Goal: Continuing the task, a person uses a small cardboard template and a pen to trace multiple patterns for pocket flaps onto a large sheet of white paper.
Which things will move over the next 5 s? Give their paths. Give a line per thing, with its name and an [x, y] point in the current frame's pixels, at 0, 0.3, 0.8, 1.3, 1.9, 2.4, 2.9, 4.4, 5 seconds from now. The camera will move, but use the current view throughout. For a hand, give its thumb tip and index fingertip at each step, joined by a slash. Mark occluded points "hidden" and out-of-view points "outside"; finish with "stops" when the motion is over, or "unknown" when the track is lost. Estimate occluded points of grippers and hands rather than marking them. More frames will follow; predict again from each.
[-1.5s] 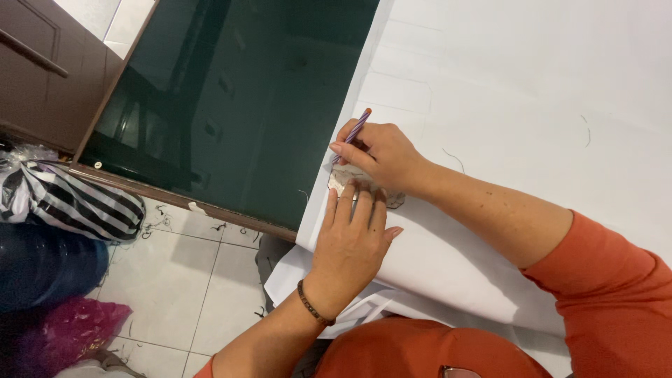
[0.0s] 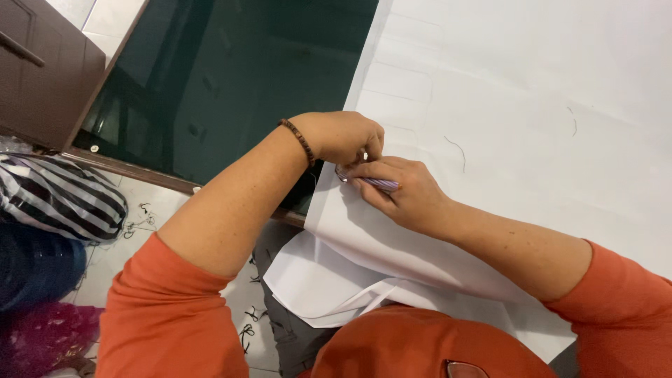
small cardboard pocket-flap template: [362, 171] [362, 171] [362, 171] [362, 171] [362, 171] [362, 171] [372, 177] [351, 240] [355, 223]
purple striped pencil: [373, 183] [377, 177] [416, 167] [426, 166] [430, 160] [433, 146] [469, 120] [437, 25] [414, 145]
large white sheet of paper: [509, 149] [509, 149] [509, 149] [509, 149] [509, 149] [509, 149] [509, 149] [509, 149] [518, 162]
left hand: [348, 165]/[371, 178] [347, 168]/[367, 179] [352, 173]/[379, 180] [350, 170]/[380, 178] [349, 169]/[379, 178] [348, 172]/[379, 177] [384, 200]/[384, 182] [351, 222]/[345, 223] [365, 219]/[355, 213]
right hand: [353, 180]/[350, 175] [362, 182]/[361, 177] [401, 172]/[399, 177] [414, 171]/[411, 179] [420, 165]/[417, 172] [423, 149]/[422, 158] [451, 114]/[451, 104] [403, 67]/[414, 43] [388, 177]/[393, 152]

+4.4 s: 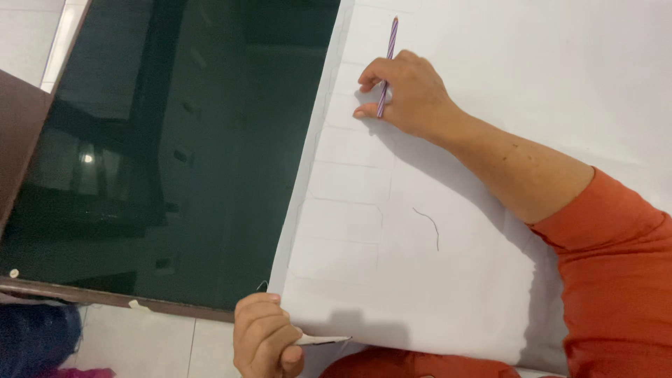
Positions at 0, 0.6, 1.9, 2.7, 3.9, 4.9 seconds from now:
small cardboard pocket-flap template: [313, 340] [317, 322] [334, 249] [339, 242] [333, 249] [332, 249]
purple striped pencil: [387, 67] [372, 221] [406, 241] [417, 243] [408, 262] [407, 262]
large white sheet of paper: [494, 215] [491, 232] [489, 186] stops
left hand: [294, 357]/[298, 336] [311, 348]/[306, 326] [365, 299]/[354, 268] [330, 251]/[338, 242] [357, 292]/[344, 261] [356, 290]/[344, 259]
right hand: [357, 116]/[365, 89] [347, 261]/[350, 230] [385, 263]/[374, 245] [388, 265]/[382, 237] [378, 283]/[376, 253] [377, 283]/[375, 252]

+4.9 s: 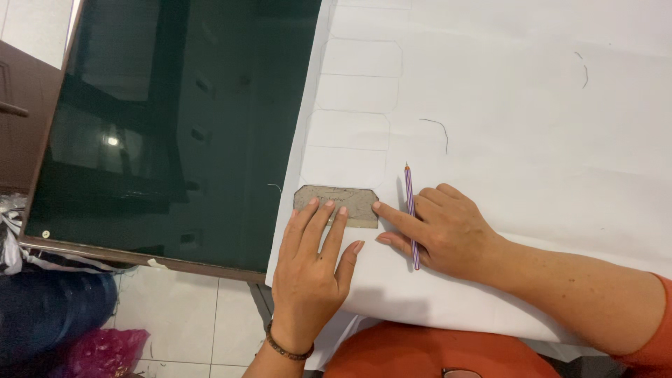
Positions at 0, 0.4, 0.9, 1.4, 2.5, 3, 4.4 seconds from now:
purple striped pencil: [412, 215] [416, 216] [438, 143] [297, 162] [292, 181] [303, 158] [393, 182]
left hand: [358, 241]/[346, 211] [359, 240]/[350, 213] [372, 244]/[347, 216] [370, 248]/[345, 217] [370, 249]/[345, 217] [370, 248]/[345, 217] [337, 234]/[344, 216]
right hand: [380, 237]/[378, 206] [389, 234]/[383, 203] [402, 158]/[395, 158] [286, 182]/[284, 183] [281, 202]/[285, 204] [291, 176]/[294, 177] [375, 190]/[376, 183]

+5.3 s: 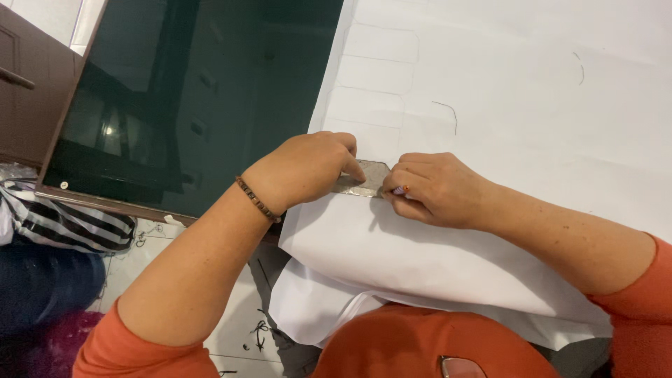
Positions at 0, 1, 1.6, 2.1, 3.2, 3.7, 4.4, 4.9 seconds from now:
small cardboard pocket-flap template: [355, 177] [355, 177] [355, 177] [358, 188] [346, 215] stops
purple striped pencil: [397, 190] [356, 183] [434, 179] [433, 192] [420, 219] stops
left hand: [328, 172]/[357, 184] [326, 170]/[346, 185] [339, 182]/[354, 184] [343, 190]/[352, 171] [364, 250]/[355, 221] stops
right hand: [390, 190]/[399, 194] [341, 192]/[339, 185] [395, 183]/[383, 175] [408, 191]/[402, 180] [406, 220]/[395, 213] stops

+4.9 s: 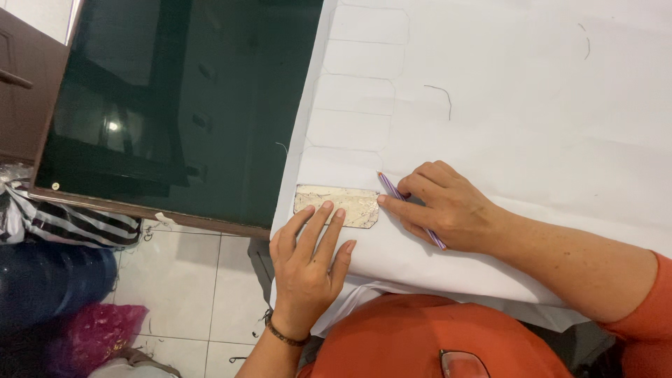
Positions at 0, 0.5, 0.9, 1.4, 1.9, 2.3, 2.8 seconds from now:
purple striped pencil: [411, 210] [410, 210] [427, 157] [302, 172] [304, 173] [311, 164] [319, 172]
left hand: [349, 239]/[343, 213] [350, 238]/[349, 211] [358, 242]/[347, 214] [371, 246]/[347, 215] stops
right hand: [397, 208]/[381, 200] [396, 208]/[382, 201] [397, 171]/[384, 164] [287, 195]/[293, 197] [289, 190]/[303, 197] [296, 178]/[302, 185] [305, 182]/[306, 180]

